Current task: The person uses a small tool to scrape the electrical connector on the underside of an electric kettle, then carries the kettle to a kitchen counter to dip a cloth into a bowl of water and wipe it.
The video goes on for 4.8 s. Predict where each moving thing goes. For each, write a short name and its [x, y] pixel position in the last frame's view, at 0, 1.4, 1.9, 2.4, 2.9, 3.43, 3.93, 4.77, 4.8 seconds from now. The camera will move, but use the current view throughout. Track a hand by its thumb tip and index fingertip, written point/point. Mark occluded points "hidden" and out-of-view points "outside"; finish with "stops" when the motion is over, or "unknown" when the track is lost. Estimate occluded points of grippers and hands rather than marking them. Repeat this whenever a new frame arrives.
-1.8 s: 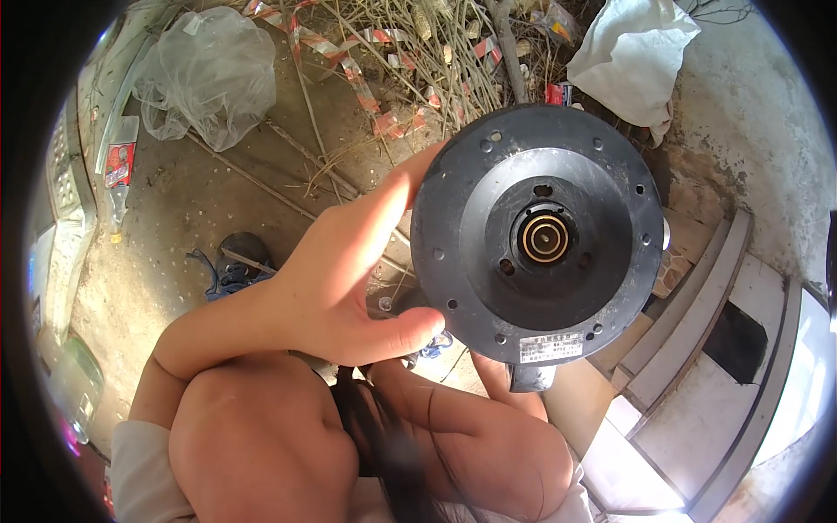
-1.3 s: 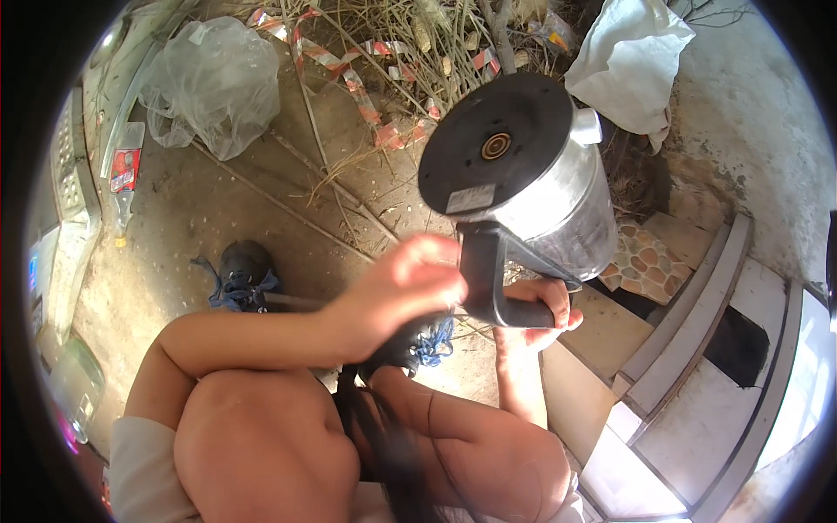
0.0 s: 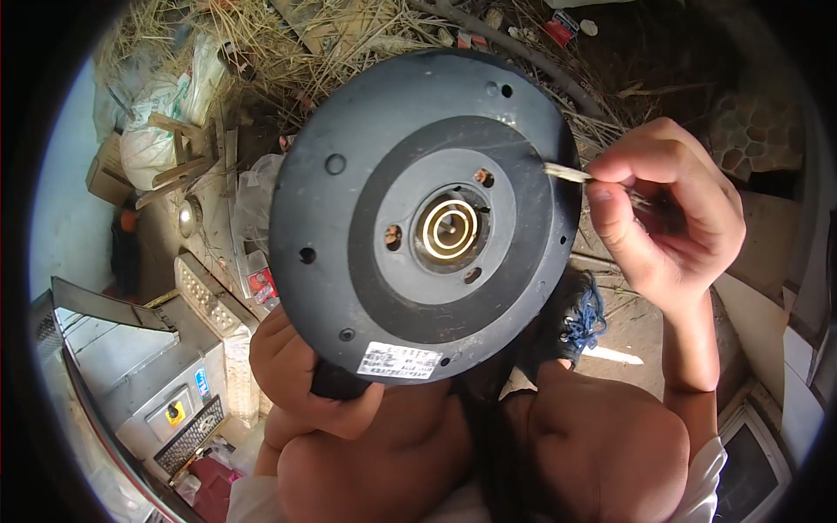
steel electric kettle with black base: [425, 220] [428, 239] [428, 243] [437, 242] [444, 237] [436, 231] [348, 212] [421, 236] [423, 237]
small folded twig tool: [585, 178] [551, 195] [547, 191] [535, 175] [520, 188] [560, 170] [497, 217] [525, 226] [523, 226]
left hand: [348, 365]/[338, 320] [357, 373]/[322, 346] [355, 375]/[321, 351] [358, 366]/[332, 336] [361, 351]/[337, 321] [359, 338]/[335, 306] [312, 270]/[312, 252] [348, 338]/[322, 298] [350, 340]/[324, 298]
right hand: [591, 183]/[603, 170] [559, 202]/[573, 187] [555, 194]/[568, 184] [545, 188]/[557, 178] [547, 187]/[556, 185] [570, 174]/[576, 170] [508, 220]/[508, 215] [531, 231]/[530, 223] [528, 231]/[529, 222]

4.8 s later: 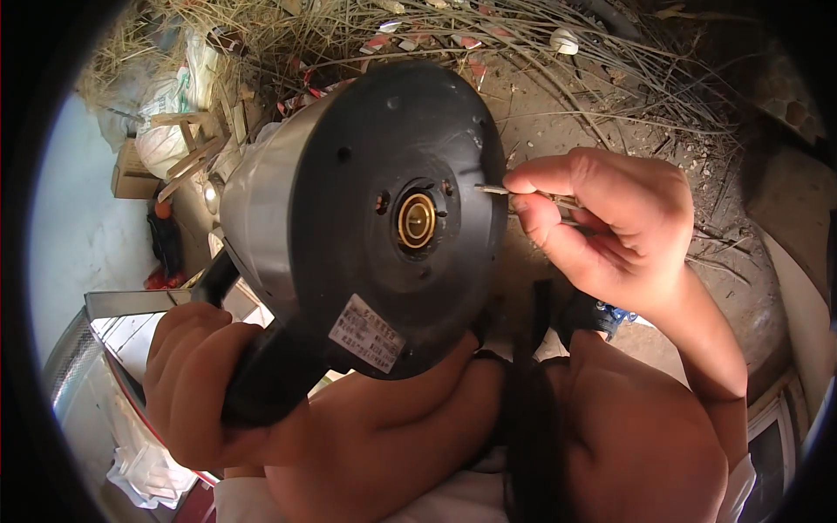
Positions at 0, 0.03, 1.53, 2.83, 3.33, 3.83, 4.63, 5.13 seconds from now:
steel electric kettle with black base: [364, 220] [366, 220] [397, 222] [371, 272] [376, 259] [386, 253] [392, 208] [406, 212]
small folded twig tool: [513, 192] [510, 192] [525, 173] [555, 299] [546, 279] [557, 291] [513, 192] [492, 194]
left hand: [282, 350]/[237, 319] [284, 352]/[239, 319] [316, 366]/[287, 312] [429, 391]/[431, 353] [459, 399]/[464, 367] [454, 393]/[453, 347] [268, 330]/[238, 312] [292, 311]/[240, 308]
right hand: [523, 199]/[520, 188] [520, 198]/[518, 187] [553, 169]/[547, 170] [566, 279]/[588, 271] [553, 291]/[575, 279] [554, 295]/[579, 277] [542, 193]/[541, 180] [518, 191]/[520, 179]

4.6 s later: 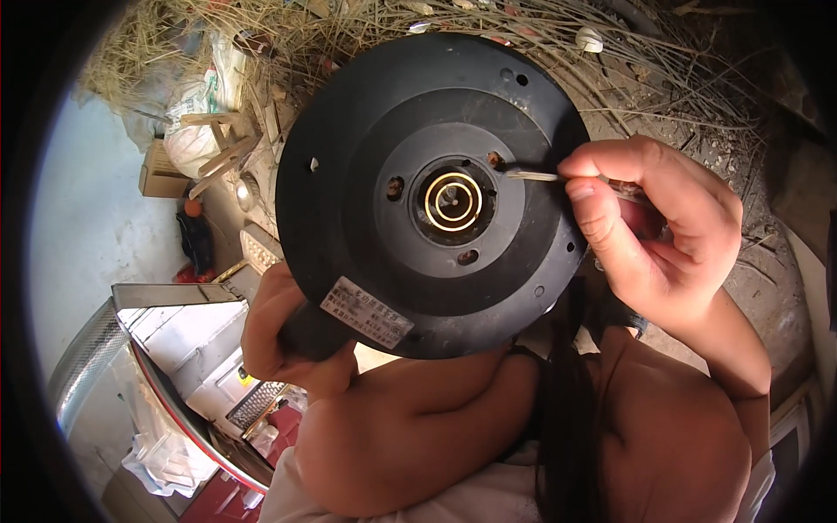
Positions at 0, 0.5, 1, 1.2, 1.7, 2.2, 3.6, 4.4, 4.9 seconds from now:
steel electric kettle with black base: [432, 199] [446, 201] [453, 201] [454, 190] [450, 193] [441, 204] [404, 194] [383, 228] [399, 230]
small folded twig tool: [552, 178] [531, 180] [525, 181] [513, 173] [522, 194] [579, 160] [591, 159] [506, 249] [491, 251]
left hand: [306, 317]/[275, 299] [331, 297]/[279, 293] [327, 300]/[281, 288] [347, 305]/[300, 283] [359, 295]/[326, 272] [314, 294]/[281, 307] [273, 275]/[246, 259] [256, 277]/[222, 268] [254, 293]/[218, 274]
right hand: [578, 178]/[577, 166] [556, 177]/[557, 166] [552, 169]/[555, 162] [548, 178]/[549, 160] [549, 195]/[547, 187] [590, 173]/[586, 155] [586, 163]/[585, 154] [533, 236]/[516, 225] [536, 251]/[517, 230]

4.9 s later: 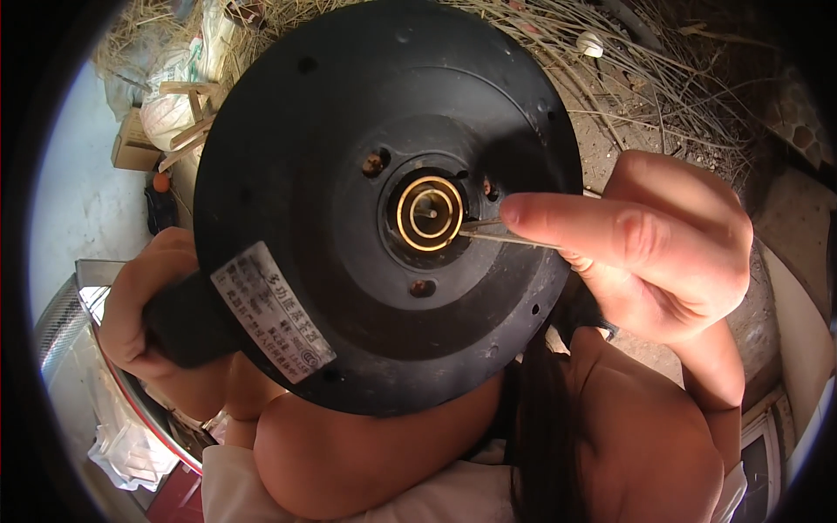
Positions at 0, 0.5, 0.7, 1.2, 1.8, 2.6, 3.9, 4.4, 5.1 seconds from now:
steel electric kettle with black base: [390, 207] [397, 212] [397, 212] [401, 199] [420, 204] [412, 185] [423, 220] [436, 229] [438, 217]
small folded twig tool: [504, 234] [472, 234] [475, 234] [476, 231] [486, 240] [555, 209] [540, 270] [561, 300] [516, 289]
left hand: [219, 269]/[180, 243] [221, 291]/[184, 254] [223, 301]/[190, 263] [247, 299]/[216, 275] [291, 280]/[207, 261] [352, 320]/[328, 291] [402, 326]/[285, 311] [442, 340]/[282, 353] [448, 337]/[303, 325]
right hand: [551, 237]/[537, 212] [527, 210]/[489, 211] [525, 217]/[497, 195] [508, 225]/[514, 207] [498, 236]/[502, 218] [552, 195]/[543, 178] [577, 256]/[570, 242] [573, 272]/[586, 268] [526, 268]/[527, 265]

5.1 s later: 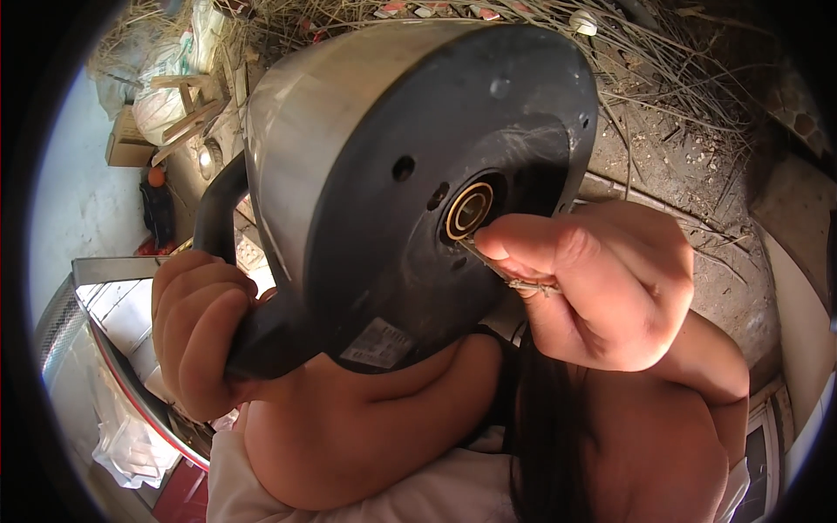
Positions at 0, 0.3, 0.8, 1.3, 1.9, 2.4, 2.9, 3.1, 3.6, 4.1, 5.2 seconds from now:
steel electric kettle with black base: [405, 190] [404, 184] [424, 186] [353, 135] [324, 160] [326, 159] [385, 182] [393, 177] [398, 177] [382, 174] [337, 157]
small folded twig tool: [498, 268] [502, 250] [513, 281] [586, 173] [518, 208] [522, 170] [592, 286] [604, 287] [607, 317] [584, 306] [563, 296]
left hand: [428, 321]/[249, 310] [421, 336]/[234, 313] [432, 343]/[292, 312] [417, 329]/[300, 283] [389, 320]/[289, 269] [276, 294]/[202, 251] [225, 248]/[206, 216] [224, 246]/[210, 214] [225, 245]/[219, 216] [226, 257]/[219, 230] [329, 369]/[301, 365]
right hand: [510, 245]/[510, 241] [494, 238]/[491, 223] [532, 274]/[534, 252] [581, 171]/[570, 152] [518, 211]/[526, 121] [534, 177]/[547, 166] [586, 302]/[595, 249] [601, 307]/[602, 251] [578, 271]/[577, 231] [569, 264]/[562, 226] [511, 271]/[562, 173]

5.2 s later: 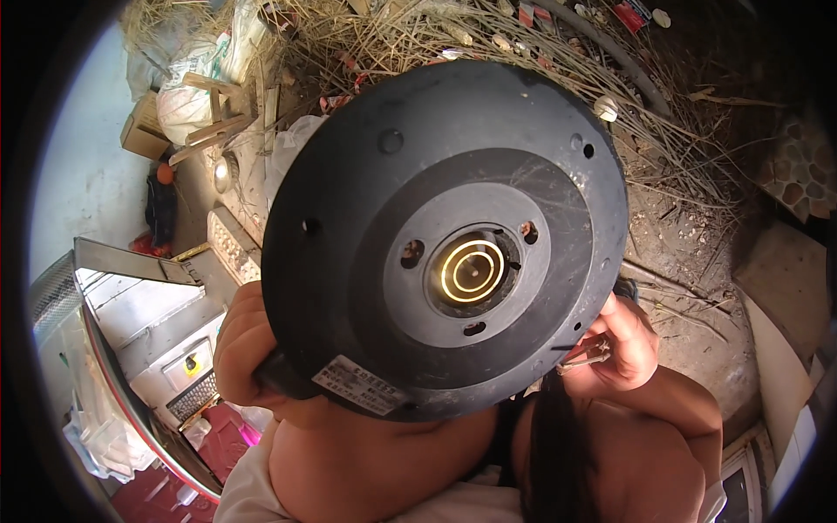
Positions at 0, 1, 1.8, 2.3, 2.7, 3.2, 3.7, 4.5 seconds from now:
steel electric kettle with black base: [445, 242] [466, 249] [438, 233] [444, 241] [438, 255] [413, 252] [428, 251] [414, 265]
small folded twig tool: [585, 360] [579, 337] [560, 298] [570, 315] [566, 308] [537, 295] [502, 290] [484, 300]
left hand: [418, 408]/[400, 404] [509, 397]/[536, 376] [273, 358]/[250, 290] [321, 373]/[293, 304] [308, 375]/[280, 316] [309, 347]/[259, 307] [330, 344]/[293, 301] [350, 341]/[328, 299]
right hand: [545, 339]/[597, 276] [560, 348]/[596, 294] [529, 309]/[559, 274] [530, 326]/[568, 285] [535, 328]/[573, 279] [546, 303]/[560, 279] [553, 291]/[523, 281] [528, 272]/[514, 268]

